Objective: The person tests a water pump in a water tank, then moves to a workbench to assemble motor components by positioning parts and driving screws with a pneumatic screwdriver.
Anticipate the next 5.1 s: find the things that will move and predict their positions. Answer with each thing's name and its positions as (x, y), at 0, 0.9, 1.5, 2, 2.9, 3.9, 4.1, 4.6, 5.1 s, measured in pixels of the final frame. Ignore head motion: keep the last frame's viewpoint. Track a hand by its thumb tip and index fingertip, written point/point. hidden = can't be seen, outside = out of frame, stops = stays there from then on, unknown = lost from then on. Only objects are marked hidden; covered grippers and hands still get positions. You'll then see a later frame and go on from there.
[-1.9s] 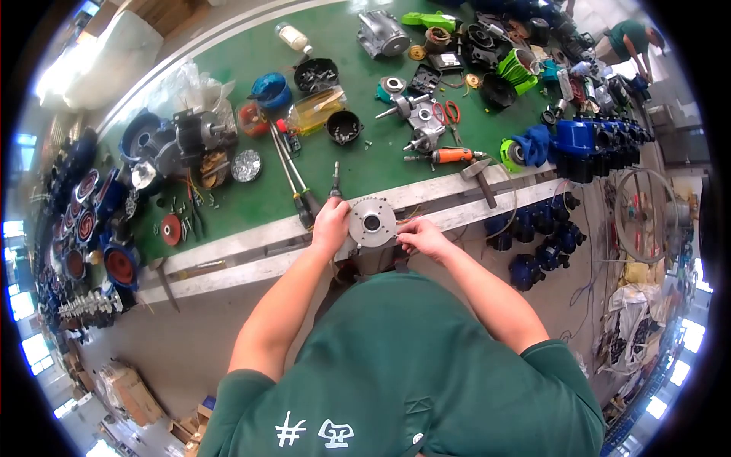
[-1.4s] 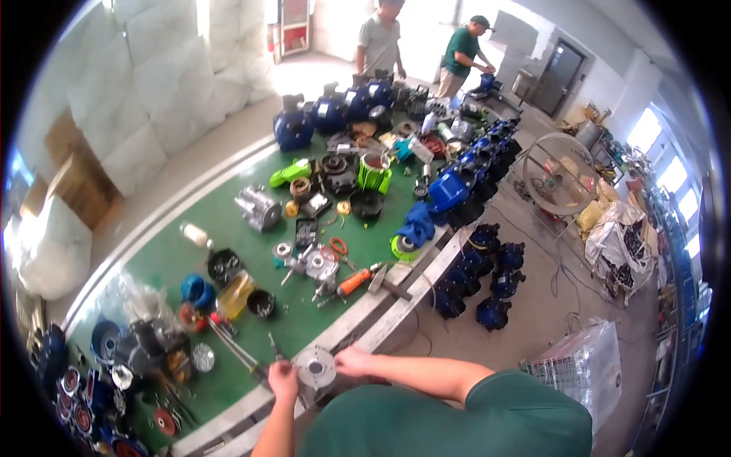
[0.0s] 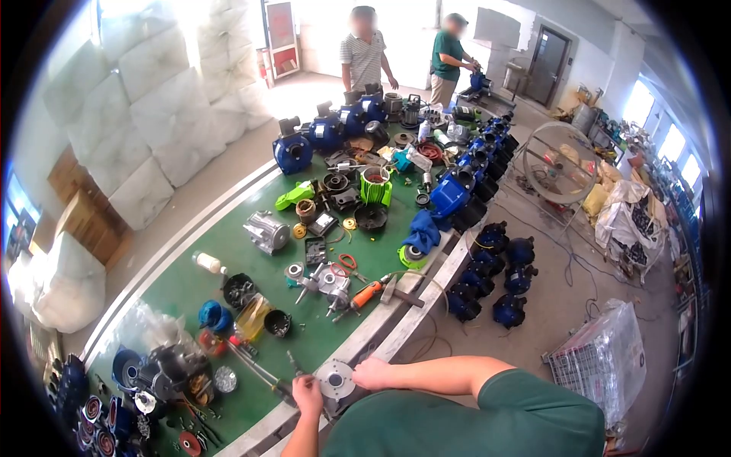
small metal screws: hidden hidden (208, 420) (207, 418) (237, 407) (243, 408) (254, 404) (288, 390) (334, 368)
left hand: (316, 381)/(312, 380) (306, 385)/(301, 380) (221, 416)/(211, 418) (219, 419)/(213, 416) (241, 407)/(237, 403) (240, 408)/(238, 409) (268, 411)/(266, 412) (318, 382)/(315, 383) (332, 371)/(329, 371)
right hand: (360, 382)/(366, 379) (360, 383)/(366, 380) (355, 382)/(365, 376) (340, 374)/(346, 369) (270, 387)/(270, 385) (335, 357)/(336, 356) (334, 359)/(335, 356) (328, 367)/(329, 371) (343, 361)/(339, 364)

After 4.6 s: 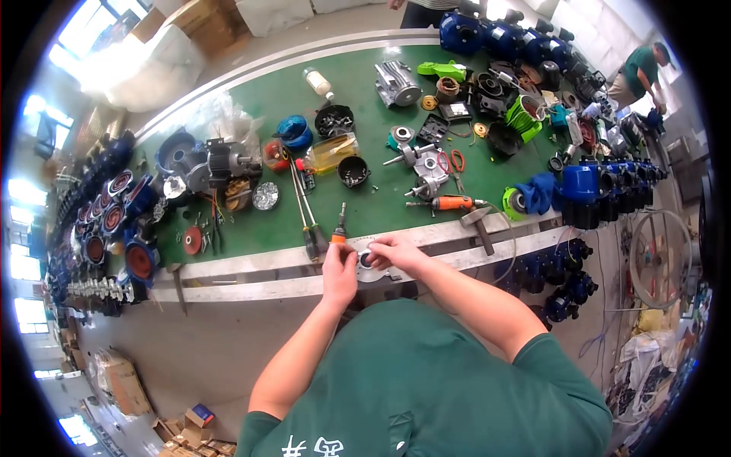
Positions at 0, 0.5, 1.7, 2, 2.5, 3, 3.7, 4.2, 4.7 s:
small metal screws: (317, 241) (379, 251) (372, 254) (372, 255) (371, 256) (370, 258) (351, 268) (339, 273) (347, 279)
left hand: (353, 253)/(349, 252) (375, 252)/(371, 251) (372, 258)/(373, 255) (373, 257)/(371, 253) (375, 256)/(373, 257) (366, 260)/(367, 257) (369, 258)/(367, 252) (342, 275)/(340, 271) (348, 281)/(347, 278)
right hand: (373, 245)/(370, 249) (391, 250)/(385, 250) (379, 256)/(374, 254) (379, 255)/(371, 253) (382, 253)/(372, 249) (378, 258)/(373, 253) (380, 259)/(375, 256) (395, 240)/(389, 230) (385, 243)/(380, 235)

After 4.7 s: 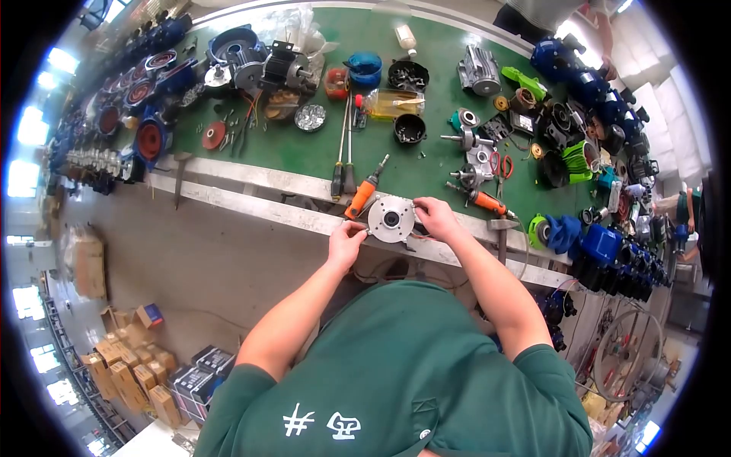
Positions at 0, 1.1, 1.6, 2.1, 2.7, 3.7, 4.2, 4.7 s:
orange pneumatic screwdriver with air hose: (362, 195) (362, 195) (362, 195) (360, 202) (342, 221) (452, 242) (463, 222) (490, 262)
left hand: (364, 232)/(364, 229) (260, 143)/(260, 141) (285, 138)/(287, 131) (366, 189)/(372, 192) (325, 221)/(332, 210) (427, 255)/(433, 229) (437, 235)/(444, 210) (449, 247)/(455, 223)
right hand: (417, 210)/(415, 200) (408, 204)/(419, 211) (409, 206)/(419, 210) (411, 213)/(417, 223) (417, 274)/(413, 273) (472, 255)/(482, 243) (486, 244)/(476, 230) (477, 258)/(488, 238)

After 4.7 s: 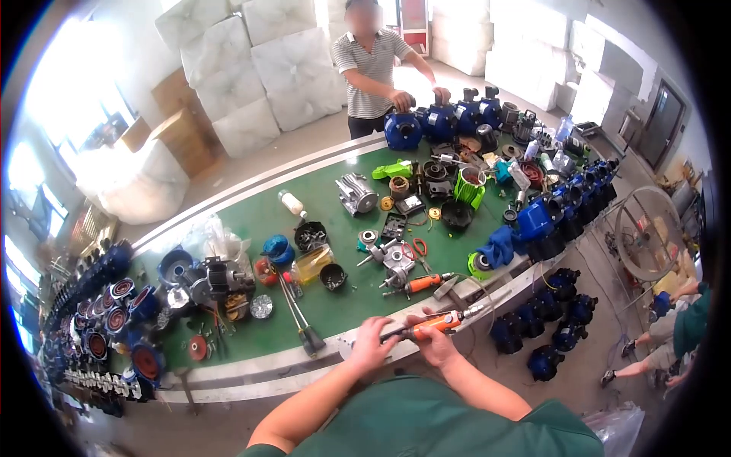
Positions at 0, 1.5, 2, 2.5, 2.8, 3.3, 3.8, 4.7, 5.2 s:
orange pneumatic screwdriver with air hose: (435, 324) (448, 326) (435, 328) (421, 322) (411, 314) (379, 311) (364, 318) (346, 346) (339, 367)
left hand: (396, 338)/(389, 320) (340, 341)/(335, 340) (340, 342)/(335, 340) (348, 361)/(337, 353) (347, 361)/(337, 357) (356, 364)/(337, 359) (359, 362)/(344, 361) (359, 364)/(345, 361) (354, 364)/(346, 364)
right hand: (422, 330)/(424, 310) (436, 332)/(443, 313) (420, 334)/(430, 313) (402, 328)/(410, 308) (393, 322)/(398, 301) (365, 323)/(363, 304) (356, 330)/(349, 316) (337, 362)/(328, 346) (332, 377)/(322, 364)

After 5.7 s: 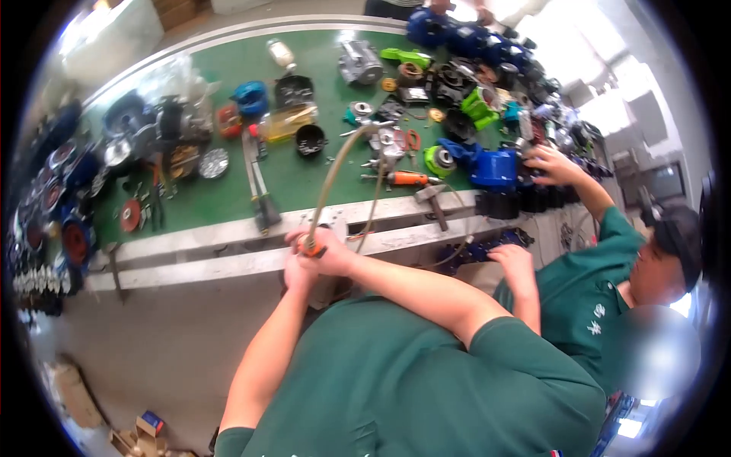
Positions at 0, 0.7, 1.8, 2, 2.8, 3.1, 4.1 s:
orange pneumatic screwdriver with air hose: (310, 246) (324, 186) (330, 191) (412, 166) (448, 81) (370, 146) (373, 199)
left hand: (318, 255)/(310, 242) (320, 252)/(301, 246) (309, 230)/(301, 215) (305, 222)/(302, 213) (303, 218)/(301, 215) (305, 220)/(299, 214) (306, 221)/(304, 206)
right hand: (301, 260)/(291, 242) (303, 200)/(303, 177) (313, 197)/(318, 175) (392, 161)/(398, 153) (430, 71)/(436, 70) (345, 156)/(358, 131) (351, 196)/(366, 181)

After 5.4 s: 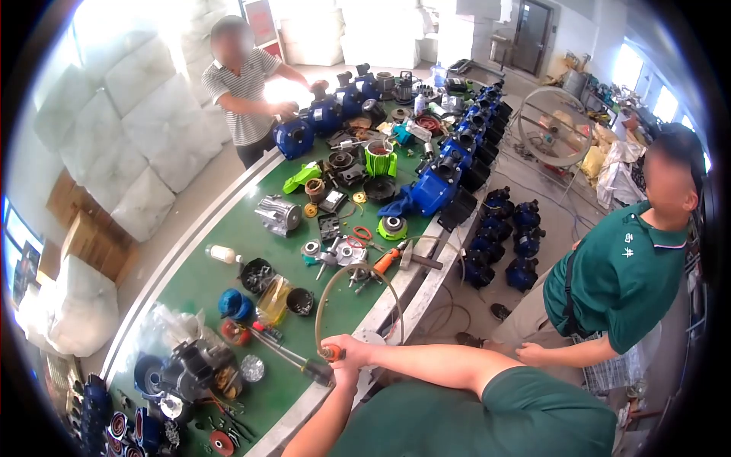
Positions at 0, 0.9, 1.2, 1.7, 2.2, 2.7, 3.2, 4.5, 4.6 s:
orange pneumatic screwdriver with air hose: (332, 353) (364, 327) (409, 306) (419, 310) (402, 319) (391, 326) (386, 347) (392, 340) (393, 337)
left hand: (332, 358)/(333, 348) (359, 358)/(341, 349) (389, 354)/(389, 342) (391, 349)/(391, 345) (391, 350)/(389, 345) (395, 339)/(389, 334) (394, 343)/(381, 335) (376, 363)/(364, 336) (377, 366)/(363, 336)
right hand: (332, 364)/(321, 353) (352, 340)/(343, 324) (396, 319)/(392, 301) (410, 324)/(401, 308) (399, 333)/(388, 319) (389, 340)/(377, 328) (389, 360)/(372, 346) (388, 353)/(378, 347) (388, 351)/(378, 343)

